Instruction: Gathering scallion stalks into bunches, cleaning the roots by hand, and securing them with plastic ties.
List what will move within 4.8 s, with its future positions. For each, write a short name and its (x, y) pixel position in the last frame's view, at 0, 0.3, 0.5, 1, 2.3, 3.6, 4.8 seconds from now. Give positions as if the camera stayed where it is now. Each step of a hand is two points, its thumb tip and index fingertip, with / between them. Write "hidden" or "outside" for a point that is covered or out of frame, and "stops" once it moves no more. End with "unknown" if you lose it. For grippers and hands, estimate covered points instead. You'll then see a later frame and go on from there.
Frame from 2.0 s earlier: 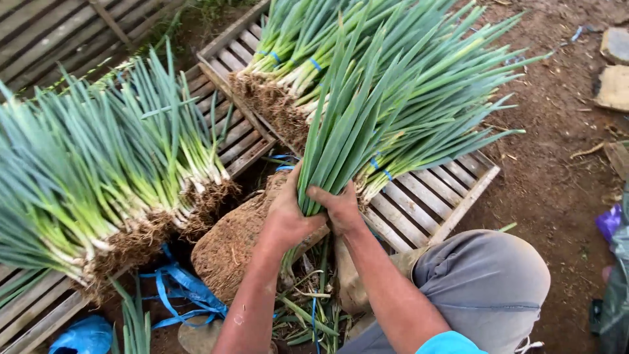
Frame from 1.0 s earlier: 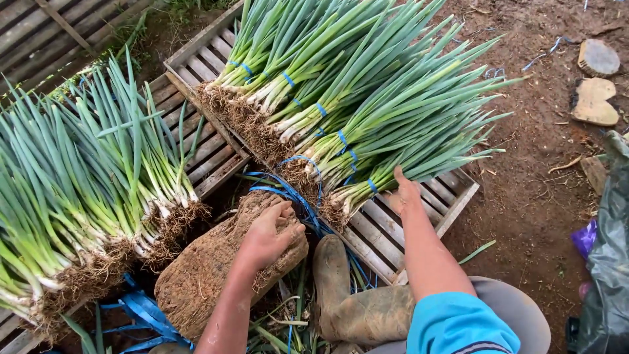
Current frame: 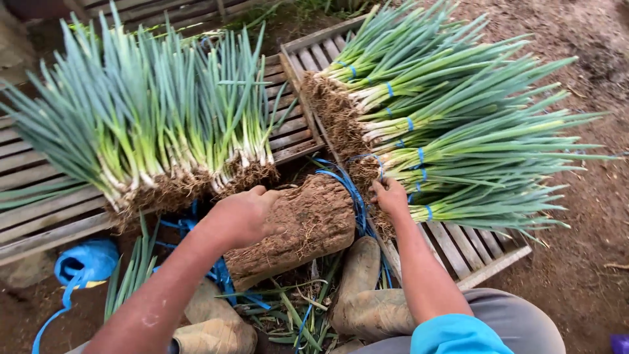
short blue plastic tie: (378, 164) (353, 180) (359, 189) (369, 189) stops
small untied bunch of scallions: hidden hidden hidden (151, 134) (143, 127) (153, 134) (233, 110)
left hand: (284, 230)/(277, 196) (233, 264)/(229, 230) (220, 272)/(215, 245) (159, 224)/(156, 229) (176, 171)/(171, 159) (234, 160)/(224, 144) (258, 167)/(252, 159)
right hand: (374, 181)/(376, 182) (354, 190)/(361, 202) (365, 208)/(373, 217) (293, 177)/(287, 153) (242, 186)/(239, 168) (296, 152)/(297, 142) (287, 160)/(292, 160)

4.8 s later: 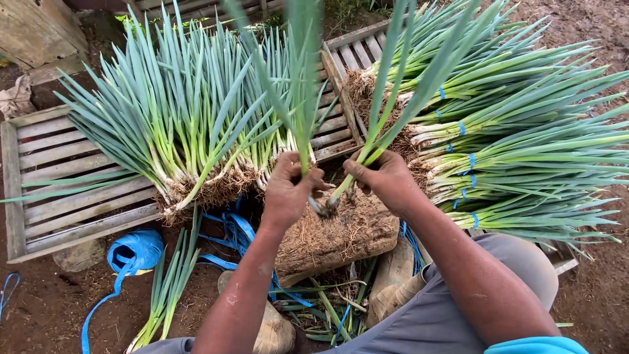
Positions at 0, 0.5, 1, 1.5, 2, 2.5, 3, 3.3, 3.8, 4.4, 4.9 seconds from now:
small untied bunch of scallions: (303, 113) (412, 129) (344, 135) (343, 135) (342, 129) (333, 127) (339, 127) (346, 129) (357, 142) (375, 189) (343, 232)
left hand: (321, 170)/(313, 161) (273, 154)/(266, 141) (327, 177)/(332, 154) (332, 182)/(330, 161) (336, 180)/(330, 155) (332, 177)/(331, 163) (333, 181)/(337, 166) (336, 182)/(336, 166) (337, 185)/(337, 164) (325, 219)/(335, 218) (238, 226)/(233, 193)
right hand: (348, 164)/(350, 164) (374, 138)/(385, 145) (335, 179)/(340, 173) (329, 191)/(335, 184) (324, 183)/(333, 177) (316, 198)/(322, 181) (328, 189)/(328, 177) (333, 189)/(323, 176) (339, 192)/(348, 196) (341, 205)/(338, 197) (317, 244)/(326, 234)

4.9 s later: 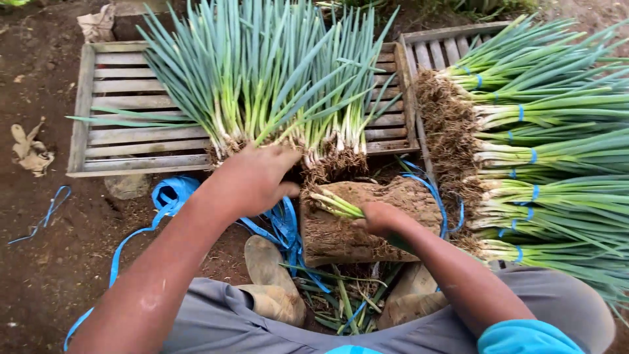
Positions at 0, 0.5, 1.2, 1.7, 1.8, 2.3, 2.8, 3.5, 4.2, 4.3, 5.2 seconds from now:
small untied bunch of scallions: (383, 224) (372, 201) (404, 208) (403, 203) (405, 196) (406, 197) (404, 191) (405, 162) (332, 91) (327, 84) (326, 60)
left hand: (296, 189)/(297, 156) (251, 196)/(249, 170) (257, 196)/(255, 171) (260, 195)/(258, 171) (261, 196)/(260, 173) (262, 195)/(259, 171) (264, 198)/(263, 173) (307, 199)/(307, 161) (355, 127)/(366, 123) (353, 118)/(365, 110) (363, 101)/(358, 68)
right hand: (351, 229)/(361, 222) (351, 203)/(356, 194) (376, 207)/(377, 203) (375, 194)/(376, 197) (377, 192)/(377, 192) (380, 193)/(380, 192) (377, 188)/(375, 187) (363, 170)/(367, 170) (381, 141)/(392, 119) (372, 161)/(383, 146) (369, 176)/(384, 157)

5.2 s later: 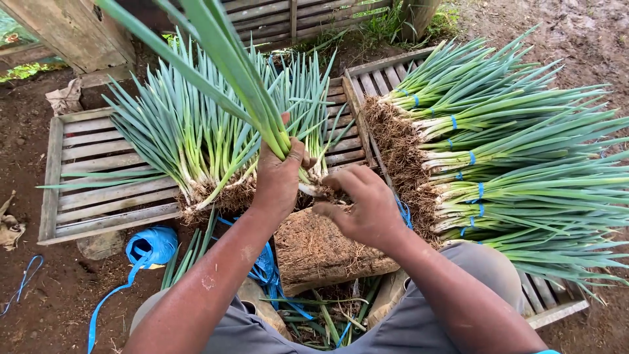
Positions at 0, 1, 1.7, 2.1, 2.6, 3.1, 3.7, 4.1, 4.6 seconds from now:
small untied bunch of scallions: (260, 113) (226, 114) (185, 101) (220, 100) (227, 94) (231, 101) (192, 96) (220, 99) (236, 104)
left hand: (298, 142)/(290, 115) (267, 127)/(250, 109) (194, 100)/(216, 96) (237, 107)/(259, 105) (251, 102)/(271, 101) (262, 116)/(276, 112) (212, 104)/(232, 102) (252, 113)/(260, 109) (272, 118)/(276, 113)
right hand: (312, 205)/(325, 186) (322, 189)/(326, 170) (314, 235)/(319, 243) (311, 200)/(305, 188) (328, 218)/(320, 234) (313, 189)/(313, 194) (329, 211)/(339, 211) (322, 195)/(328, 186) (310, 197)/(313, 190)

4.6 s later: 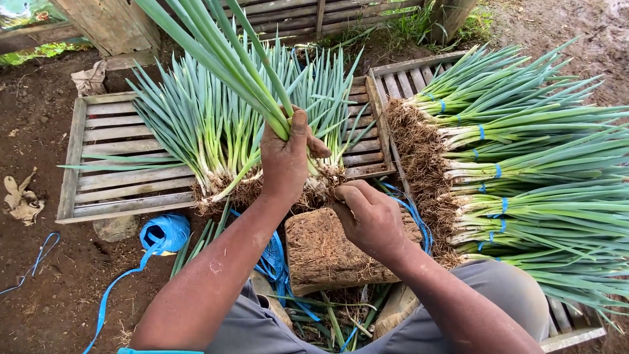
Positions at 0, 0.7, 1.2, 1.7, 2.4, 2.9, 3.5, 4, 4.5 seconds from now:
small untied bunch of scallions: (265, 100) (261, 101) (248, 94) (261, 100) (277, 106) (356, 132) (354, 129) (365, 135) (398, 153)
left hand: (301, 117)/(305, 112) (286, 116)/(287, 111) (274, 104)/(285, 107) (289, 118)/(303, 115) (314, 128)/(316, 130) (354, 153)/(363, 178) (347, 154)/(351, 171) (347, 169)/(361, 171) (377, 186)/(378, 194)
right hand: (331, 201)/(335, 194) (330, 206)/(332, 197) (324, 221)/(337, 221) (336, 200)/(350, 169) (353, 214)/(358, 210) (353, 175)/(352, 158) (378, 166)/(383, 163) (367, 167)/(383, 164) (368, 167)/(368, 147)

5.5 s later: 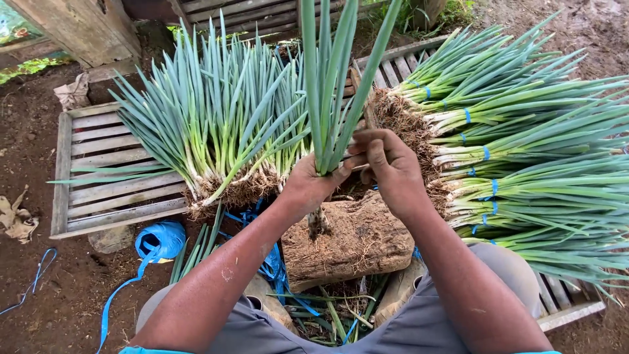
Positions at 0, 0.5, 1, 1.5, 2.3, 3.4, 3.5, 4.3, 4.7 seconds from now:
small untied bunch of scallions: (326, 138) (296, 124) (297, 120) (249, 114) (121, 145) (156, 143) (163, 144) (230, 139) (175, 160)
single scallion stalk: (244, 159) (244, 159) (244, 159) (244, 159) (244, 159) (268, 123) (262, 114) (229, 114) (187, 137)
left hand: (359, 157)/(352, 159) (314, 140)/(314, 151) (310, 137)/(315, 152) (272, 130)/(275, 145) (143, 143)/(144, 155) (187, 148)/(210, 146) (197, 152)/(225, 144) (294, 160)/(294, 162) (244, 172)/(251, 181)
right hand: (377, 139)/(358, 137) (313, 202)/(319, 195) (318, 192)/(322, 191) (349, 196)/(343, 150) (257, 222)/(231, 199) (245, 203)/(256, 177) (256, 206)/(265, 177) (326, 214)/(326, 197) (362, 181)/(354, 176)

